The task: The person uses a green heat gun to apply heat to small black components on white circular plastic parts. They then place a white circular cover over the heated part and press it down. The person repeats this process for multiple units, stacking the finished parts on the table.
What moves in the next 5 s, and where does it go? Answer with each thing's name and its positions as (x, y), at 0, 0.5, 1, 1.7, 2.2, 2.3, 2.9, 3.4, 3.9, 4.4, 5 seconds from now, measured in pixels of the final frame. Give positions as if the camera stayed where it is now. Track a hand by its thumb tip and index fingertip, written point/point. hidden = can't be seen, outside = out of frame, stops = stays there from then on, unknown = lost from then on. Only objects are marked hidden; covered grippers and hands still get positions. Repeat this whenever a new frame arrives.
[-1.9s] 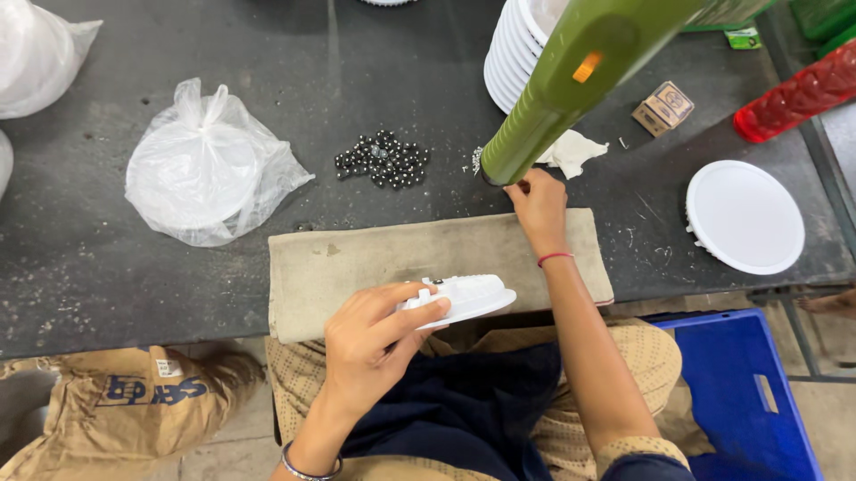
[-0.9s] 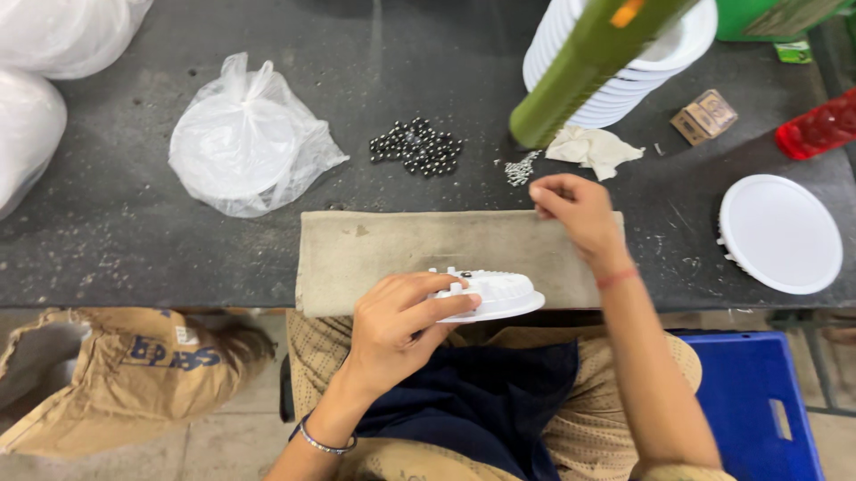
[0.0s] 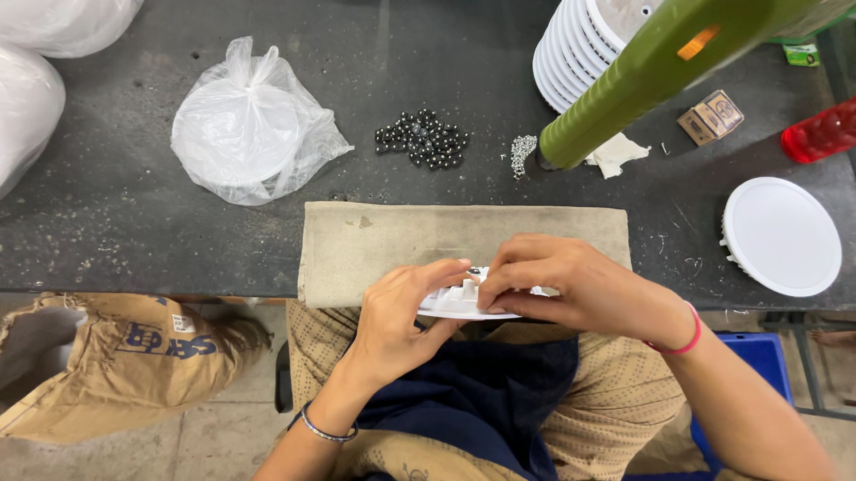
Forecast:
green electric screwdriver: (649, 73) (649, 73) (696, 57) (742, 306) (729, 306) (726, 303) (726, 307) (714, 272) (680, 94) (695, 141) (695, 141)
white ribbed round plastic housing: (484, 297) (485, 290) (489, 291) (490, 289) (490, 290) (491, 291) (486, 292) (484, 284) (448, 303) (440, 272) (465, 298)
left hand: (463, 313)/(458, 263) (464, 311)/(466, 277) (465, 315)/(473, 295) (473, 312)/(480, 292) (474, 313)/(481, 294) (476, 313)/(482, 295) (479, 310)/(470, 268) (473, 299)/(458, 247) (414, 317)/(428, 285) (377, 283)/(371, 248) (449, 324)/(450, 291)
right hand: (501, 314)/(485, 306) (538, 265)/(539, 231) (595, 74)/(618, 67) (738, 288)/(709, 285) (713, 282)/(693, 291) (702, 281)/(688, 286) (682, 278)/(677, 287) (637, 249)/(645, 256) (581, 140)/(613, 108) (508, 307)/(502, 260) (485, 311)/(483, 280)

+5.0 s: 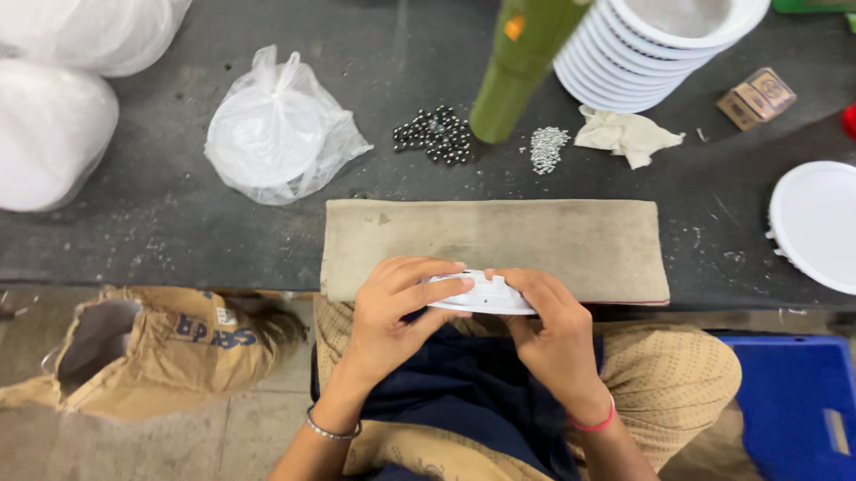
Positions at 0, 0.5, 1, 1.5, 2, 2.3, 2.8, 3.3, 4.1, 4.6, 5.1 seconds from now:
white ribbed round plastic housing: (479, 293) (473, 299) (471, 304) (464, 310) (466, 309) (463, 311) (464, 310) (475, 305) stops
left hand: (463, 318)/(462, 285) (454, 324)/(457, 312) (451, 330)/(452, 319) (441, 336)/(444, 329) (441, 336)/(441, 328) (444, 339)/(441, 329) (439, 340)/(450, 327) (443, 325)/(455, 312) (445, 329)/(462, 313) (451, 327)/(467, 311) (461, 331)/(474, 315)
right hand: (502, 305)/(498, 274) (567, 307)/(584, 276) (623, 239)/(624, 230) (530, 326)/(527, 287) (497, 364)/(503, 309) (500, 347)/(498, 312) (498, 346)/(498, 312) (562, 228)/(559, 222) (533, 172)/(538, 172) (537, 168)/(542, 166) (600, 263)/(596, 258)

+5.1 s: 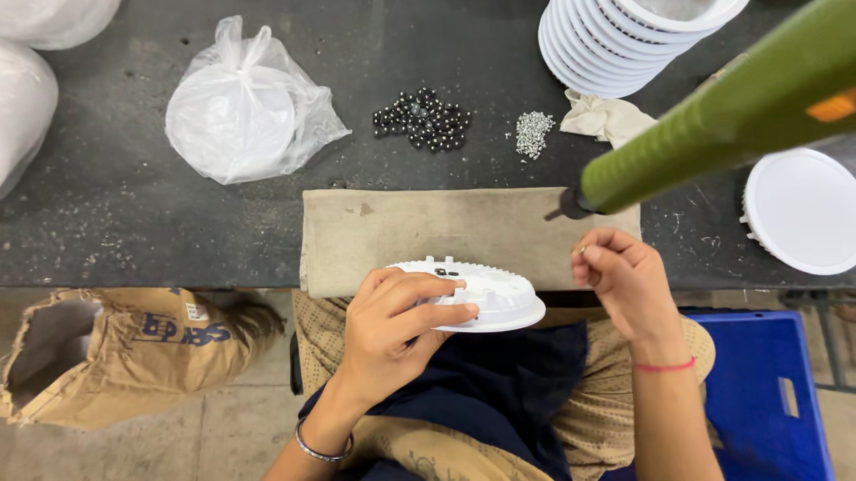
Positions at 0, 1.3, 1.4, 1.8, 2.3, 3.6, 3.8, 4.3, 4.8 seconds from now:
green electric screwdriver: (736, 120) (736, 120) (736, 120) (745, 65) (737, 252) (709, 238) (734, 206) (621, 40) (616, 60)
white ribbed round plastic housing: (471, 295) (465, 289) (472, 288) (479, 289) (471, 285) (460, 284) (465, 285) (399, 282) (381, 261)
left hand: (451, 325)/(466, 310) (445, 317)/(458, 294) (443, 315)/(459, 294) (452, 307)/(463, 281) (449, 307)/(464, 283) (458, 293)/(423, 225) (451, 300)/(436, 241) (356, 275)/(357, 241) (327, 248)/(325, 217)
right hand: (586, 251)/(582, 246) (494, 304)/(489, 288) (509, 286)/(513, 264) (625, 122)/(641, 125) (645, 267)/(627, 281) (565, 244)/(574, 266) (605, 216)/(605, 239) (508, 101)/(518, 133) (508, 127)/(520, 141)

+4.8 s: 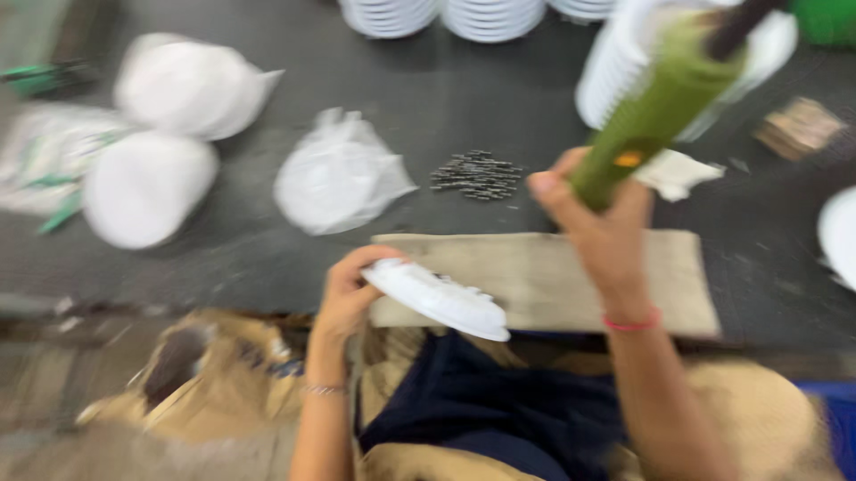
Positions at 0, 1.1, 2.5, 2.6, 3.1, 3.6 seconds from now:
green electric screwdriver: (645, 118) (477, 153) (477, 153) (477, 153) hidden hidden
white ribbed round plastic housing: (439, 298) outside outside outside outside outside
white round plastic housing with smooth face: (840, 238) (840, 238) outside outside outside outside
left hand: (393, 285)/(393, 258) (483, 328)/(484, 280) (543, 329)/(556, 293) (582, 327)/(593, 292) (563, 324)/(565, 302) unknown
right hand: (540, 176)/(552, 188) outside outside outside outside outside

